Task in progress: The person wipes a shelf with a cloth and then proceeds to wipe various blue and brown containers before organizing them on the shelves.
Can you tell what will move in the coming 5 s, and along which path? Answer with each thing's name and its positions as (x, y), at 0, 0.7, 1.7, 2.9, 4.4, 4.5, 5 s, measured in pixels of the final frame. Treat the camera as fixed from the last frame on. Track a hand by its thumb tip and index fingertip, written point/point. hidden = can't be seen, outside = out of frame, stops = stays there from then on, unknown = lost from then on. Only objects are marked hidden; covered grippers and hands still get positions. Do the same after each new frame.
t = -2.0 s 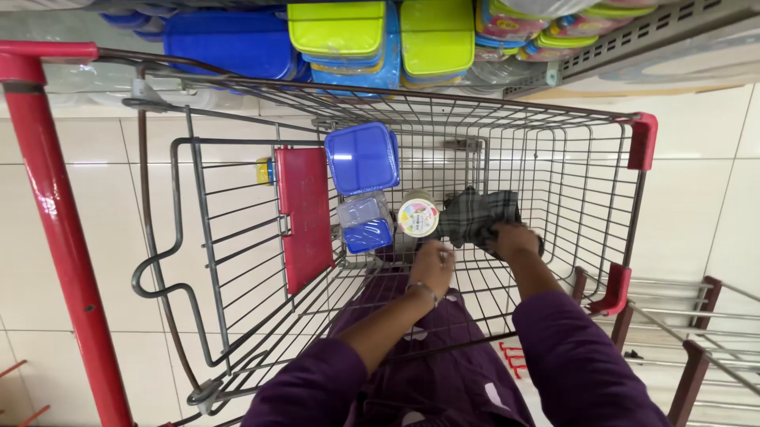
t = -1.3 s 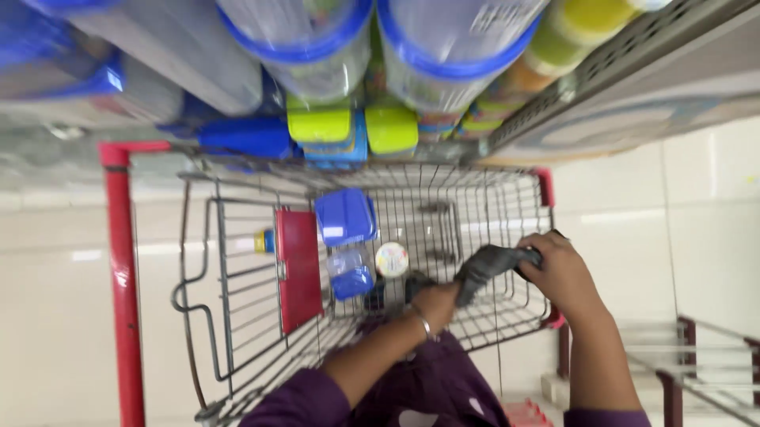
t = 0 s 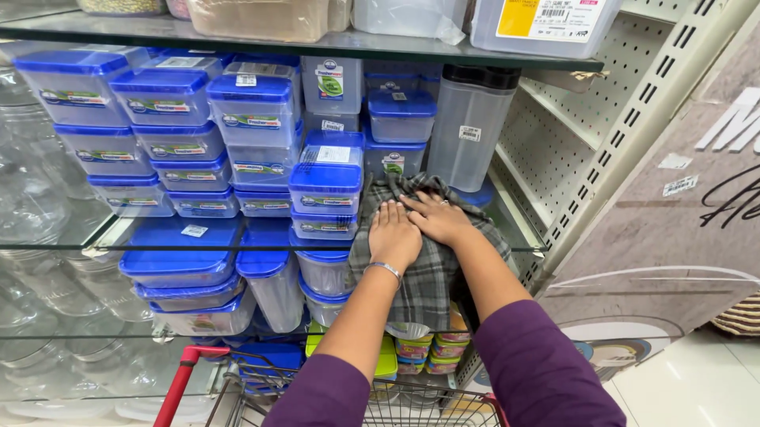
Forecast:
grey plaid cloth: (425, 255) (474, 251) (434, 251) (481, 260) outside outside outside
left hand: (409, 221)/(397, 202) (473, 220)/(460, 200) (433, 229)/(424, 208) (495, 241)/(490, 218) outside outside outside
right hand: (410, 217)/(402, 197) (478, 213)/(474, 194) (438, 220)/(446, 201) (502, 227)/(514, 213) outside outside outside

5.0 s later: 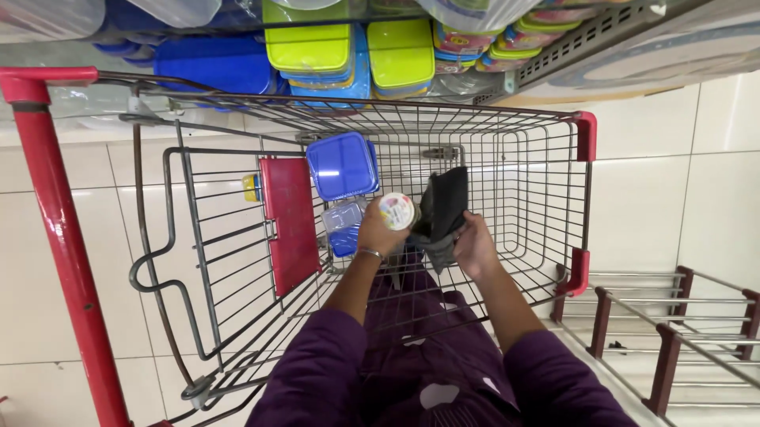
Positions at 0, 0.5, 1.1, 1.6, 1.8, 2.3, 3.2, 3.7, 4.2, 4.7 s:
grey plaid cloth: (442, 216) (408, 235) (406, 243) (434, 247) (402, 238) (418, 267) (430, 210) (435, 190) (444, 198) (444, 198)
stack of yellow, green and orange tubs: (395, 215) (385, 208) (382, 228) (404, 257) (387, 239) (399, 260) (407, 240) (415, 245) (409, 230) (453, 184)
left hand: (408, 232)/(384, 197) (366, 204)/(399, 198) (381, 216)/(384, 205) (373, 213)/(415, 211) (360, 218)/(397, 206) (400, 263)/(382, 218) (430, 262)/(391, 208) (436, 268)/(397, 214) (380, 212)/(388, 194) (436, 226)/(401, 155)
right hand: (468, 212)/(453, 212) (403, 267)/(391, 247) (404, 250)/(410, 212) (438, 205)/(434, 182) (416, 251)/(434, 210) (434, 227)/(408, 225) (441, 235)/(439, 223) (445, 216)/(443, 202) (408, 272)/(425, 220) (452, 258)/(498, 171)

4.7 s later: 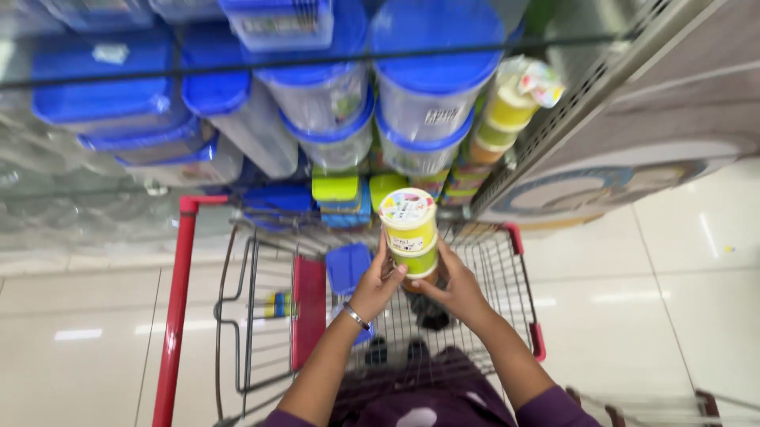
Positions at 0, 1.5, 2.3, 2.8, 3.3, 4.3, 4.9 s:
grey plaid cloth: (430, 311) (430, 311) (430, 311) (430, 311) (430, 311) (430, 311) (430, 278)
stack of yellow, green and orange tubs: (412, 241) outside hidden hidden hidden hidden hidden
large square container with blue lid: (349, 268) (349, 268) (349, 268) (349, 268) (349, 268) (347, 262) (365, 277)
left hand: (404, 266)/(384, 229) outside (402, 228)/(400, 213) (344, 309)/(334, 308) (358, 291)/(356, 293) (338, 273)/(328, 279) (351, 284)/(334, 286)
right hand: (414, 284)/(434, 231) outside (430, 214)/(434, 185) (367, 277)/(382, 266) (374, 285)/(372, 284) (364, 277)/(375, 267) (408, 282)/(414, 273)

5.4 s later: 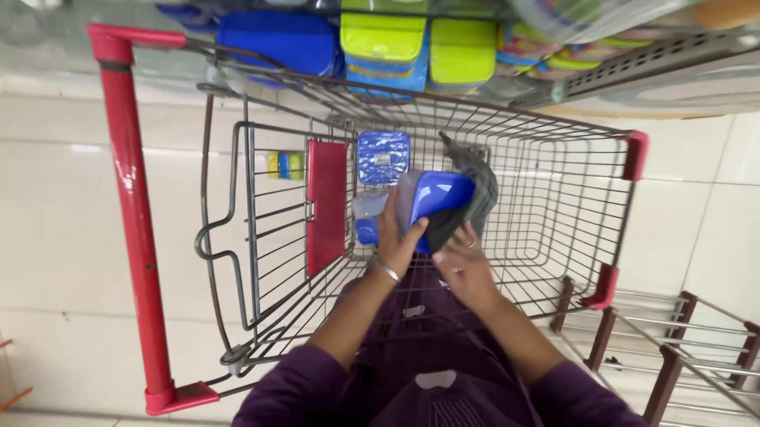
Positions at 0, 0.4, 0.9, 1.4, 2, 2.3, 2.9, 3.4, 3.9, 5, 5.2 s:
grey plaid cloth: (468, 196) (471, 203) (522, 173) (438, 217) (467, 251) (430, 241) (430, 239) (443, 228) (409, 234) (461, 199) (471, 190)
large square container with blue lid: (430, 206) (422, 237) (451, 306) (449, 373) (418, 356) (430, 363) (404, 316) (418, 354) (416, 379) (461, 349) (474, 341)
left hand: (423, 222)/(391, 189) (417, 253)/(388, 213) (449, 337)/(429, 257) (401, 399)/(418, 302) (397, 320)/(408, 286) (414, 342)/(406, 298) (371, 266)/(391, 279) (368, 327)/(370, 354) (405, 300)/(431, 316) (469, 374)/(378, 260) (481, 384)/(403, 263)
right hand: (448, 249)/(443, 253) (445, 286)/(451, 272) (502, 270)/(507, 235) (477, 279)/(455, 255) (446, 376)/(445, 344) (449, 321)/(435, 303) (463, 313)/(455, 286) (467, 334)/(461, 313) (494, 346)/(455, 309) (516, 272)/(477, 257) (522, 278)/(501, 261)

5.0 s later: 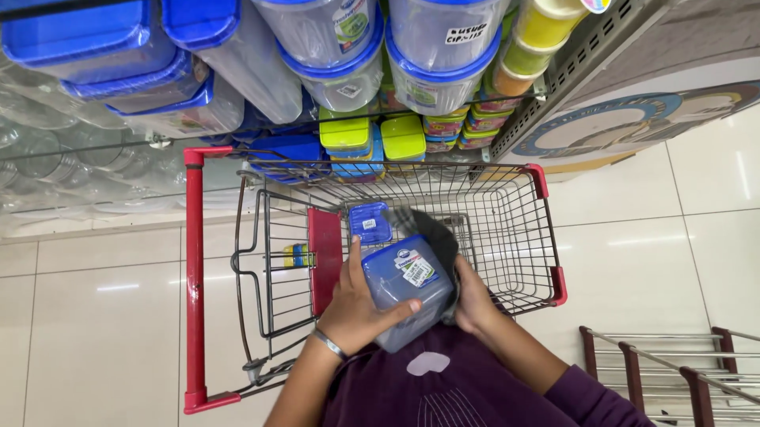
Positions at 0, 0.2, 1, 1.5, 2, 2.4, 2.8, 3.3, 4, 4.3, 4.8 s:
large square container with blue lid: (406, 288) (413, 281) (422, 259) (431, 116) outside outside outside outside hidden hidden hidden
pack of small clear containers with blue lids: (364, 264) (364, 264) (364, 264) (364, 264) hidden hidden hidden hidden (385, 278) stops
left hand: (416, 306)/(346, 239) (423, 310)/(364, 242) (423, 316)/(399, 275) (412, 198)/(401, 148) outside outside outside (389, 194)/(392, 174) (377, 284)/(352, 287) (363, 261)/(368, 280) (374, 253)/(376, 264)
right hand: (456, 255)/(430, 253) (460, 258)/(445, 250) (478, 255)/(469, 221) (451, 185)/(500, 111) outside outside outside (389, 156)/(380, 118) (384, 265)/(396, 252) (387, 239)/(394, 249) (409, 253)/(409, 262)

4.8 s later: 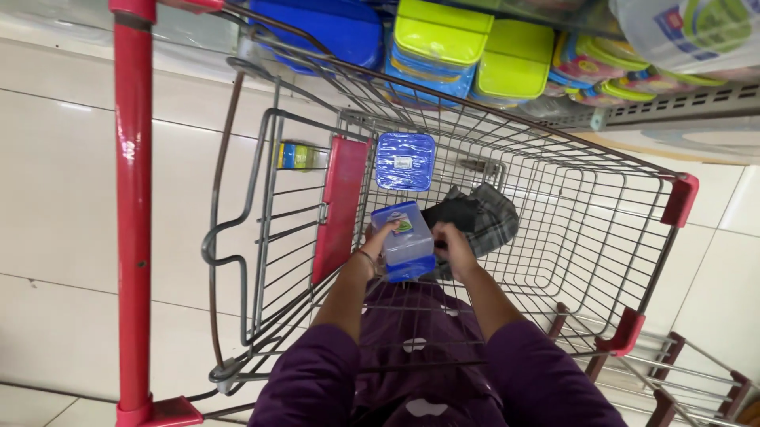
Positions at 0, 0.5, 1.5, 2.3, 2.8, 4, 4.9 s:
grey plaid cloth: (477, 222) (468, 222) (519, 228) (503, 361) (498, 280) (494, 338) (597, 344)
pack of small clear containers with blue lids: (404, 241) (411, 239) (499, 412) outside outside outside outside
left hand: (401, 222)/(394, 225) (408, 230)/(384, 217) outside/(461, 370) outside outside outside outside/(438, 348)
right hand: (440, 227)/(435, 235) (474, 235)/(476, 233) (553, 301)/(495, 290) outside/(500, 413) (513, 366)/(504, 334) outside/(526, 392) outside/(591, 413)

